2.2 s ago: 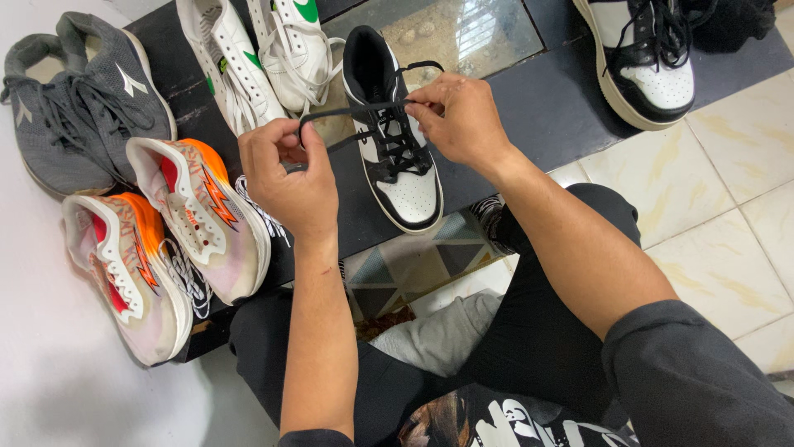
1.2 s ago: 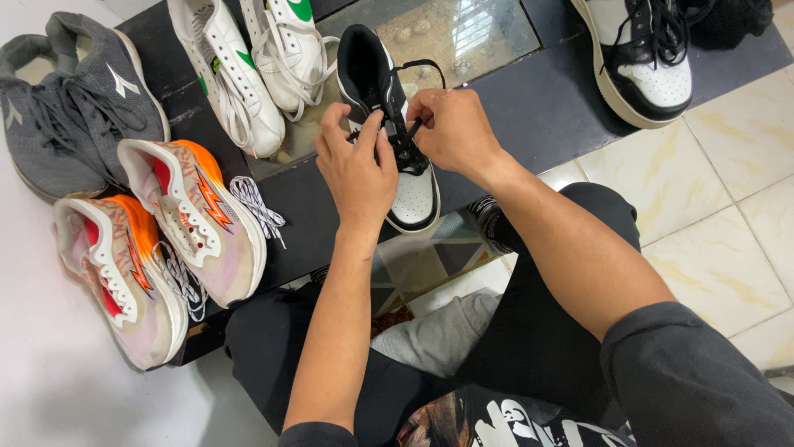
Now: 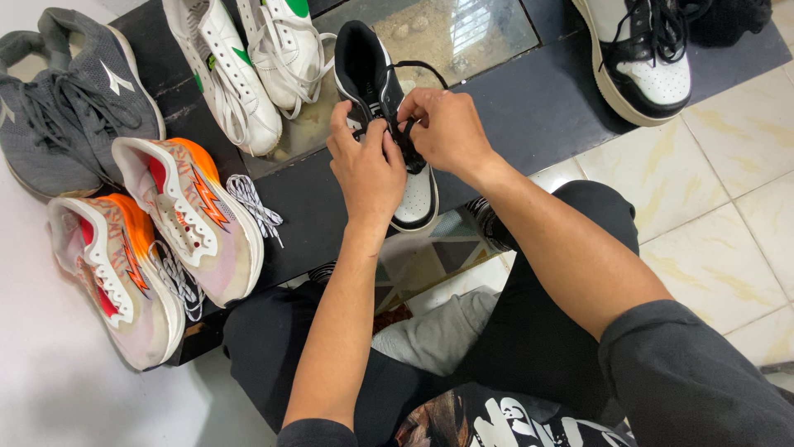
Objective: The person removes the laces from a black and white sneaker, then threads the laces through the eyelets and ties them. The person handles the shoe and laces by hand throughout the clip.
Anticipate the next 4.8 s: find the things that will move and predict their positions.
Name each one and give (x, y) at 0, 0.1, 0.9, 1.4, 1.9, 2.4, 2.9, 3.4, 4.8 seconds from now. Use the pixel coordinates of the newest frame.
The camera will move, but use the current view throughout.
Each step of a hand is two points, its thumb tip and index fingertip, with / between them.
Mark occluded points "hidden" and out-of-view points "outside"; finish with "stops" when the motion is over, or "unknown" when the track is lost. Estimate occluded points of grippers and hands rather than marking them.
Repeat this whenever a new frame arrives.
black shoelace: (401, 132) (401, 133) (398, 135) (385, 132) (377, 132) (376, 131) (385, 137) (388, 140) (389, 144)
left hand: (390, 139)/(386, 125) (389, 139)/(387, 128) (384, 137)/(381, 132) (294, 113)/(295, 114) (220, 118)/(226, 110) (191, 122)/(185, 111) (369, 141)/(365, 120) (368, 137)/(365, 132) (376, 140)/(375, 140)
right hand: (413, 128)/(405, 118) (418, 129)/(406, 122) (412, 136)/(401, 127) (409, 123)/(410, 119) (414, 129)/(402, 108) (395, 139)/(392, 130) (407, 136)/(406, 121) (411, 129)/(407, 116) (392, 141)/(393, 132)

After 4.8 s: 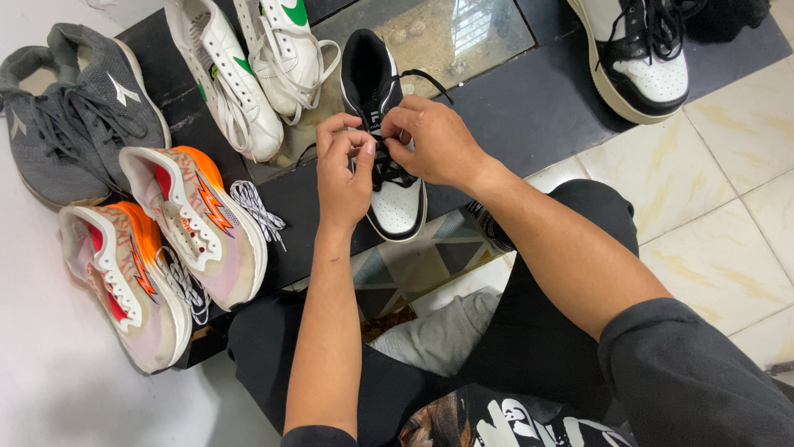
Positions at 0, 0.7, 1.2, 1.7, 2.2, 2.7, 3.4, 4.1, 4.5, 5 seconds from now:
black and white sneaker: (385, 137) (385, 137) (383, 137) (384, 137) (385, 137) (383, 139) (387, 137) (393, 138) (398, 135) (401, 137)
left hand: (373, 143)/(372, 143) (354, 142)/(350, 140) (316, 134)/(314, 136) (308, 130)/(304, 131) (341, 129)/(335, 118) (380, 133)/(357, 124) (359, 131)/(362, 129) (366, 135)/(367, 128) (369, 135)/(372, 128) (372, 137)/(373, 130)
right hand: (388, 144)/(389, 135) (404, 129)/(392, 119) (413, 121)/(381, 114) (415, 121)/(392, 112) (383, 117)/(388, 119) (460, 28)/(437, 50) (384, 118)/(367, 102) (376, 124)/(374, 116) stops

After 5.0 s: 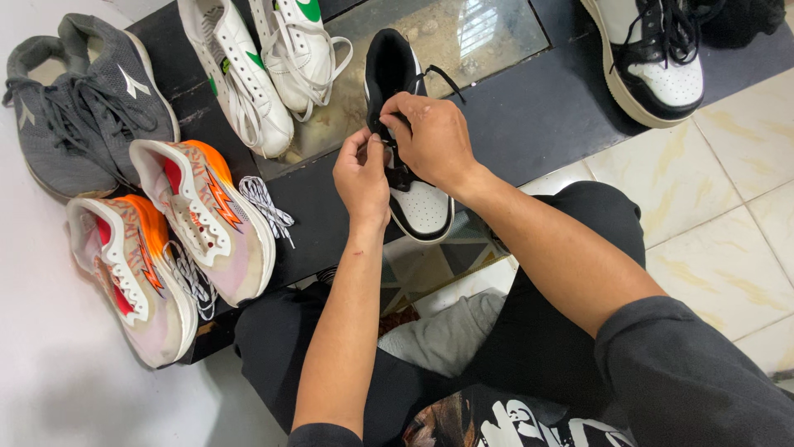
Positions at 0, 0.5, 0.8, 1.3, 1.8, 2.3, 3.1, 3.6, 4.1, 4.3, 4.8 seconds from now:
black and white sneaker: (407, 137) (405, 135) (403, 137) (386, 140) (382, 136) (372, 142) (372, 142) (357, 153) (358, 151) stops
black shoelace: (395, 151) (390, 150) (390, 150) (379, 143) (379, 140) (367, 139) (368, 148) (355, 159) (355, 158) (362, 155) (364, 154)
left hand: (375, 135)/(377, 128) (373, 136)/(375, 129) (369, 133)/(375, 128) (368, 134)/(371, 135) (372, 142)/(366, 135) (302, 150)/(307, 154) (196, 181)/(174, 183) (332, 150)/(324, 144) (334, 148)/(320, 134) (344, 141)/(337, 141) (329, 150)/(320, 150)
right hand: (384, 118)/(386, 113) (383, 122)/(386, 118) (385, 125)/(383, 120) (375, 127)/(369, 121) (375, 123)/(370, 118) (369, 131)/(368, 121) (392, 133)/(382, 82) (361, 147)/(347, 131) (363, 141)/(363, 132) (367, 138)/(369, 131) (375, 120)/(360, 113)

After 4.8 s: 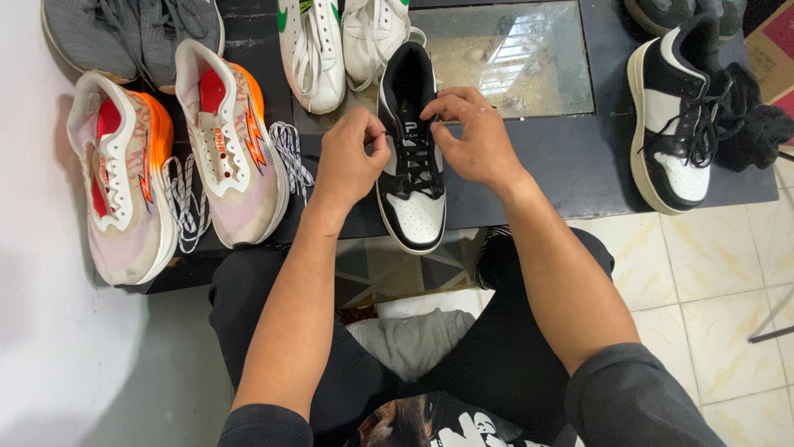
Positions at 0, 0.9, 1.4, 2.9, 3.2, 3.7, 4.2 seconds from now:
black shoelace: (413, 151) (421, 146) (427, 146) (412, 147) (407, 144) (424, 145) (430, 152)
left hand: (382, 134)/(375, 130) (397, 143)/(409, 114) (425, 141)/(427, 112) (258, 59)/(262, 47) (387, 103)/(389, 95) (418, 125)/(420, 123) (414, 141)/(423, 140)
right hand: (436, 126)/(426, 114) (441, 128)/(440, 106) (442, 117)/(446, 107) (431, 125)/(429, 120) (421, 138)/(412, 112) (437, 129)/(435, 104) (448, 118)/(439, 109)

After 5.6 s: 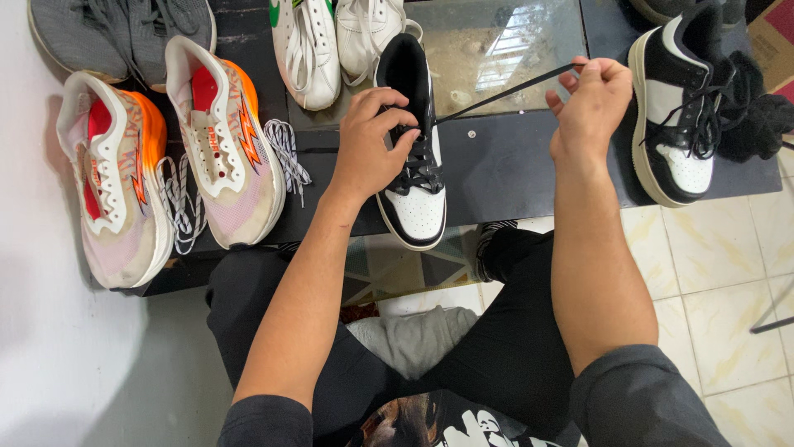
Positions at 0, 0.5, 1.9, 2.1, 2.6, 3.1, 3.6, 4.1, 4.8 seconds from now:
black shoelace: (433, 132) (416, 147) (417, 147) (417, 146) (416, 141) (421, 138) (425, 140) (428, 135) (416, 137)
left hand: (414, 135)/(410, 129) (395, 139)/(392, 93) (402, 132)/(393, 130) (390, 128)/(383, 127) (348, 92)/(345, 91) (327, 89)/(317, 77) (390, 126)/(391, 101) (385, 122)/(391, 96) (397, 126)/(398, 113)
right hand: (594, 63)/(591, 63) (438, 127)/(442, 118) (441, 129)/(447, 129) (452, 123)/(457, 125) (506, 81)/(505, 96) (580, 64)/(566, 88) (577, 85)/(548, 60) (506, 88)/(505, 76) (431, 131)/(424, 119)

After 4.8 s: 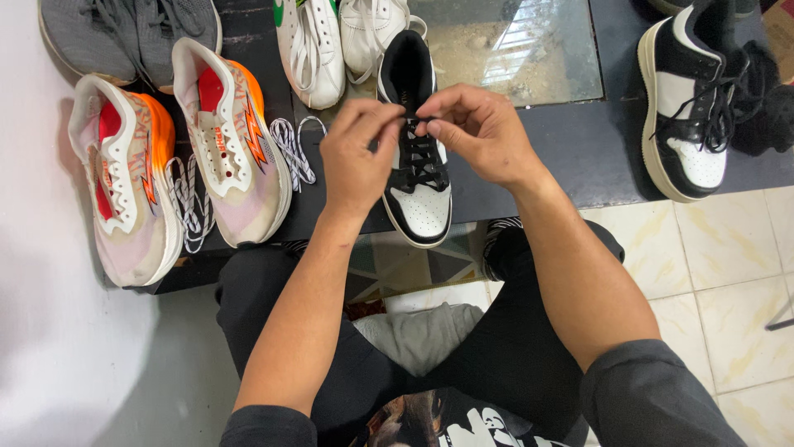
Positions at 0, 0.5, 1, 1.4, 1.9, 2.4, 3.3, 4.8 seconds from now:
left hand: (397, 123)/(398, 110) (377, 109)/(378, 100) (384, 116)/(379, 109) (391, 115)/(387, 114) (398, 117)/(394, 113) (396, 121)/(407, 99) (396, 135)/(410, 87) (395, 142)/(393, 139)
right hand: (431, 128)/(424, 116) (446, 104)/(437, 103) (448, 107)/(438, 106) (441, 108)/(427, 109) (413, 117)/(413, 105) (459, 70)/(458, 72) (461, 73)/(460, 32) (445, 122)/(424, 106)

